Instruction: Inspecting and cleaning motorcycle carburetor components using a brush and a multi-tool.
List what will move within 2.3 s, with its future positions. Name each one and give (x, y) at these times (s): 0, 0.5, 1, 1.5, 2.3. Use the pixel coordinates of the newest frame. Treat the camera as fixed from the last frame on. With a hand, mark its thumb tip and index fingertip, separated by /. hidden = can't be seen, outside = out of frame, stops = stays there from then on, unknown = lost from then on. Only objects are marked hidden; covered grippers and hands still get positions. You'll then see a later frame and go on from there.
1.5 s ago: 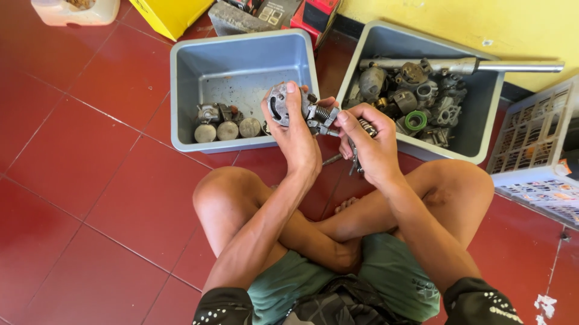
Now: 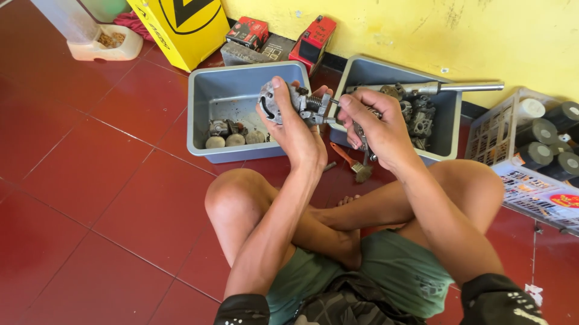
silver metal carburetor: (299, 105) (284, 104) (281, 100) (281, 83) (282, 73)
metal multi-tool: (363, 134) (357, 110) (350, 93) (341, 75) (346, 63)
left hand: (273, 81)/(272, 88) (254, 77)/(255, 87) (254, 74)/(258, 85) (259, 56)/(261, 69) (259, 53)/(261, 60)
right hand: (345, 96)/(341, 115) (327, 95)/(328, 118) (318, 89)/(321, 101) (316, 76)/(319, 78) (322, 70)/(322, 65)

